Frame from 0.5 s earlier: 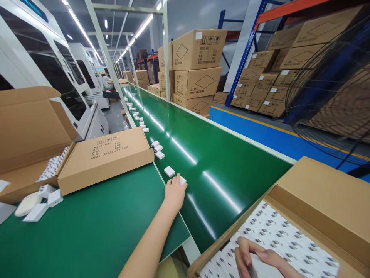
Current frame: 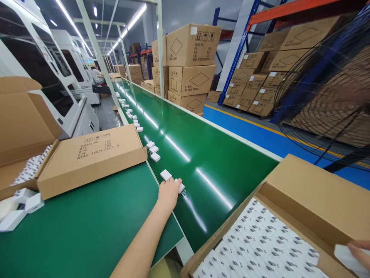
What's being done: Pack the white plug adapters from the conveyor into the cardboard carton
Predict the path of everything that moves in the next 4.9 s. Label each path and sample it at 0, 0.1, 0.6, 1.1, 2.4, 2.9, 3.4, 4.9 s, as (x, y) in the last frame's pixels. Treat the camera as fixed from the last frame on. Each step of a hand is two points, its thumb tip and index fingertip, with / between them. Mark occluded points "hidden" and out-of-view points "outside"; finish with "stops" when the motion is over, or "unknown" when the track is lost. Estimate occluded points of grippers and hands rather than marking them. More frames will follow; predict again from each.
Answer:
pair of white plug adapters: (173, 181) (173, 181) (173, 180) (170, 187) outside hidden hidden hidden
group of three white plug adapters: (153, 150) (153, 150) (153, 150) (153, 150) (153, 150) (153, 150) (166, 184) hidden
left hand: (173, 189)/(179, 182) (175, 184)/(178, 180) (169, 182)/(173, 174) (159, 177)/(164, 168) (162, 177)/(169, 176) (164, 177)/(169, 177) (158, 175)/(165, 170) (159, 173)/(164, 169)

